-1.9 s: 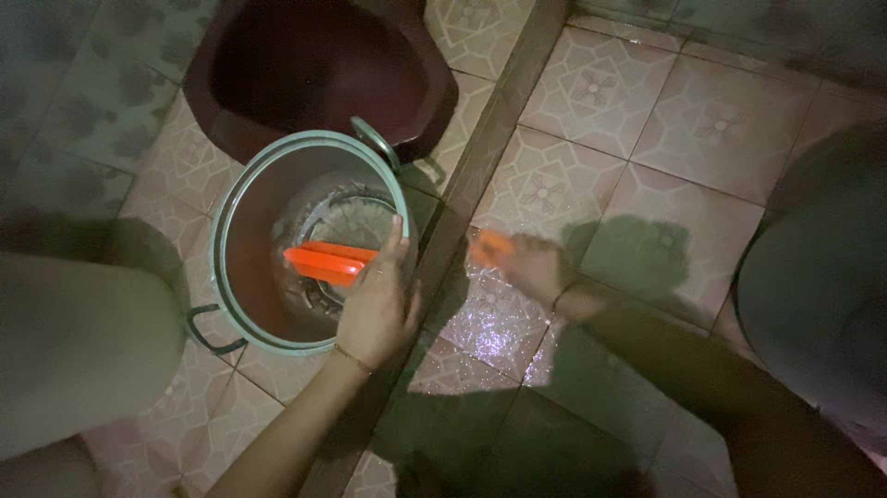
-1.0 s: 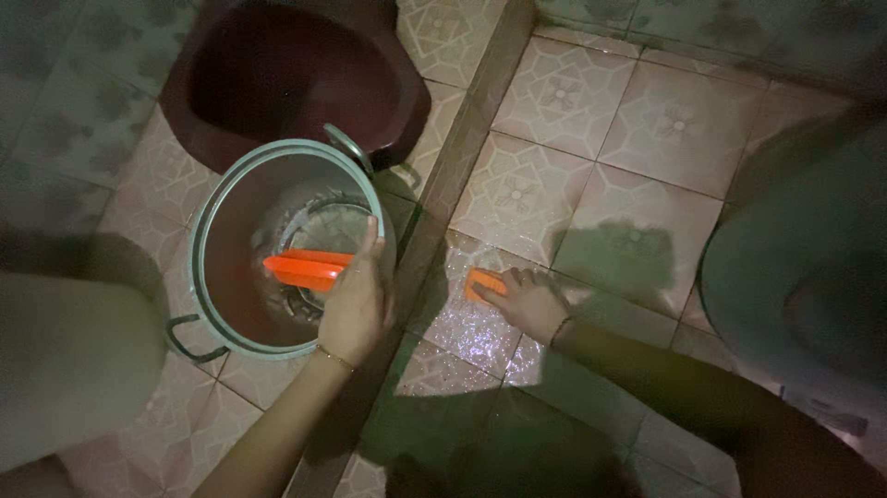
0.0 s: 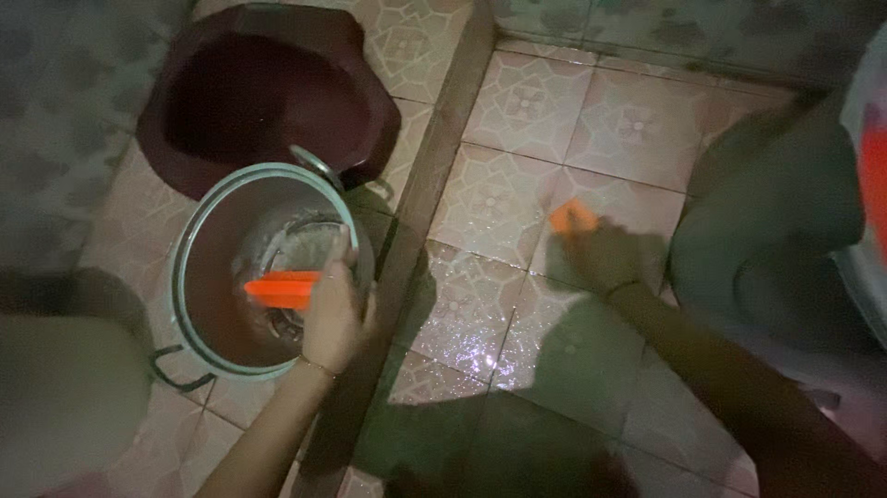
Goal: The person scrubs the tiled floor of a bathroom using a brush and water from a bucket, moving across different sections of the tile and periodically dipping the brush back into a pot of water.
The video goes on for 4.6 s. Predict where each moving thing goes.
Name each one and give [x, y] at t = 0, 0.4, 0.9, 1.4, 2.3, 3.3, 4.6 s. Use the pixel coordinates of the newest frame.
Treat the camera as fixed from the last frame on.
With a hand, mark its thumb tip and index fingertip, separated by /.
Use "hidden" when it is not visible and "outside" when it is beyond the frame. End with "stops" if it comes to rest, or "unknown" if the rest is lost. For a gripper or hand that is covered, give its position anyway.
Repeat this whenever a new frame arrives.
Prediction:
light orange scrub brush with yellow bristles: [577, 227] [562, 245] [543, 227] [483, 270] [554, 171] [435, 250] [434, 270]
right hand: [573, 249]/[571, 219] [566, 264]/[569, 246] [539, 262]/[536, 214] [499, 290]/[478, 260] [550, 194]/[553, 154] [448, 265]/[428, 249] [457, 286]/[431, 268]

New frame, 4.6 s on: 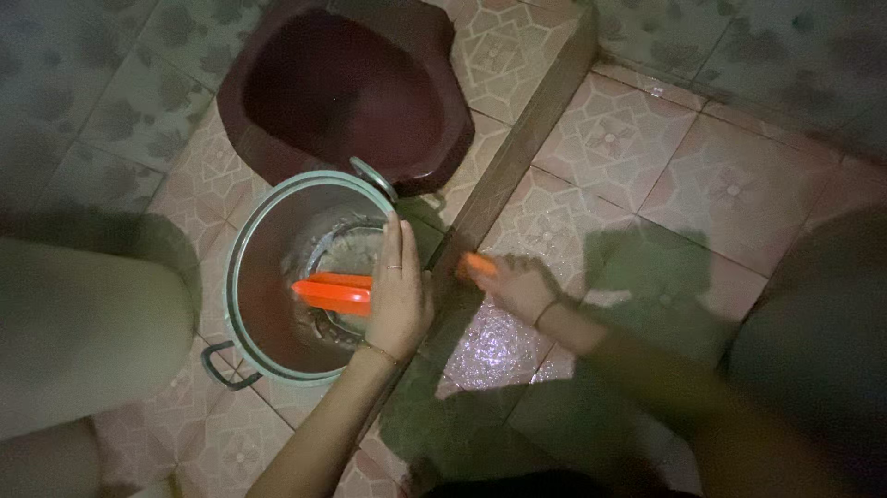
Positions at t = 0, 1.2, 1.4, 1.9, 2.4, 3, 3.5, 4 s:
light orange scrub brush with yellow bristles: [482, 271] [501, 253] [552, 211] [542, 227] [547, 219] [653, 188] [531, 248] [662, 201]
left hand: [425, 273]/[404, 223] [420, 270]/[409, 219] [420, 270]/[405, 220] [429, 269]/[413, 216] [439, 266]/[423, 212] [440, 274]/[428, 214] [443, 271]/[428, 213] [444, 267]/[430, 212]
right hand: [503, 291]/[480, 269] [514, 275]/[489, 248] [558, 232]/[545, 196] [545, 252]/[537, 211] [545, 241]/[541, 204] [636, 212]/[663, 165] [538, 269]/[527, 231] [639, 225]/[675, 184]

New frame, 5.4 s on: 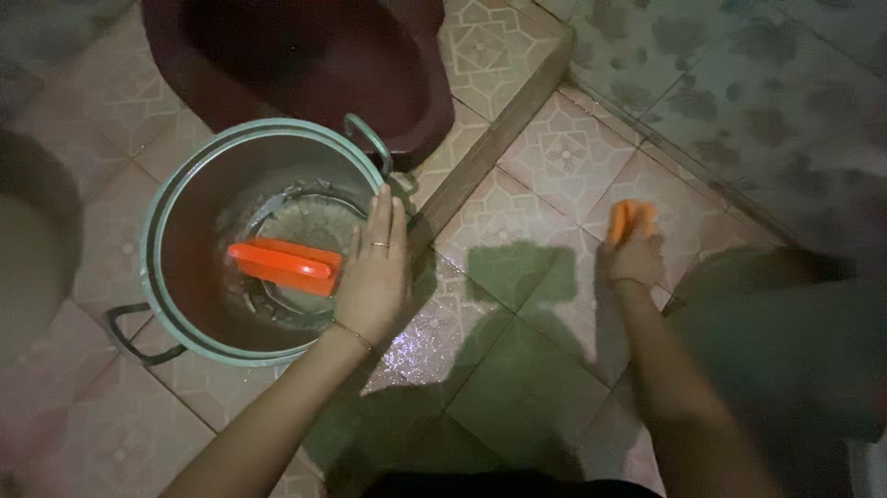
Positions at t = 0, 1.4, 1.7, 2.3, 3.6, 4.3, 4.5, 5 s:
light orange scrub brush with yellow bristles: [632, 227] [654, 241] [552, 221] [617, 221] [517, 171] [511, 173] [541, 140] [519, 176]
left hand: [408, 263]/[390, 199] [407, 261]/[388, 197] [393, 259]/[382, 195] [400, 259]/[382, 195] [386, 256]/[380, 189] [378, 247]/[375, 181] [376, 252]/[376, 181] [381, 258]/[384, 187]
right hand: [608, 240]/[646, 208] [625, 256]/[673, 223] [539, 244]/[558, 207] [592, 240]/[625, 205] [510, 195]/[517, 150] [512, 209]/[509, 168] [532, 168]/[537, 124] [512, 206]/[514, 158]

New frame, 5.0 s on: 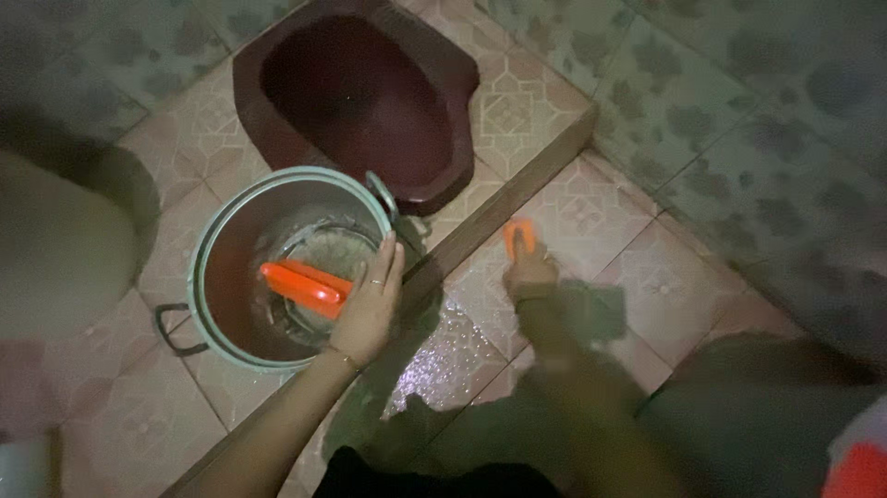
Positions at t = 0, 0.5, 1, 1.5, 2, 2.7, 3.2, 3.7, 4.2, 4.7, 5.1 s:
light orange scrub brush with yellow bristles: [523, 243] [519, 245] [517, 229] [515, 233] [463, 162] [207, 253] [237, 262] [237, 257] [228, 235] [300, 189] [453, 212]
left hand: [384, 298]/[395, 243] [375, 306]/[373, 241] [365, 302]/[350, 236] [364, 281]/[342, 225] [351, 293]/[328, 240] [185, 345]/[167, 311] [180, 340]/[159, 310] [185, 338]/[167, 305] [197, 322]/[177, 290] [273, 280]/[239, 224] [323, 253]/[301, 203]
right hand: [513, 268]/[520, 228] [516, 287]/[513, 232] [520, 242]/[513, 206] [496, 251]/[541, 220] [445, 182]/[477, 135] [219, 283]/[210, 220] [257, 267]/[246, 234] [248, 277]/[247, 228] [229, 258]/[242, 205] [283, 220]/[324, 173] [440, 230]/[477, 193]

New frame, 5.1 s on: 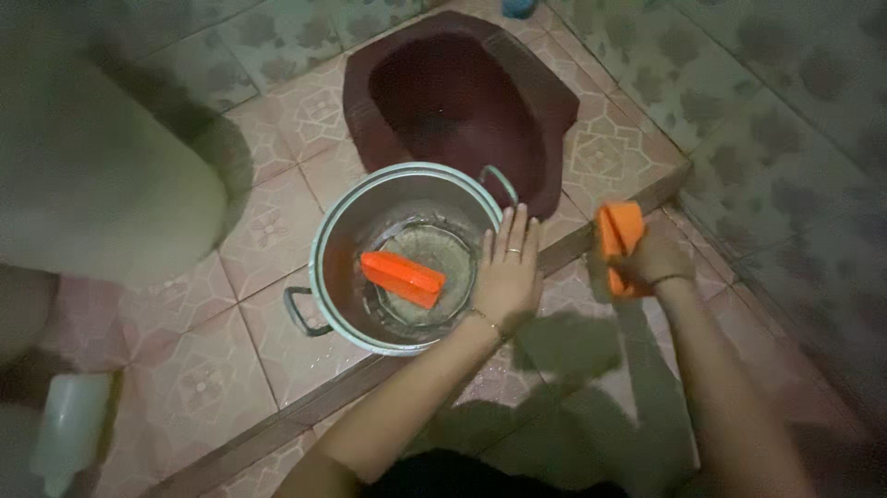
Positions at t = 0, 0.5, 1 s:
light orange scrub brush with yellow bristles: [622, 249] [589, 284] [599, 265]
right hand: [608, 264]/[649, 236] [588, 291]/[610, 279] [603, 280]/[615, 243]

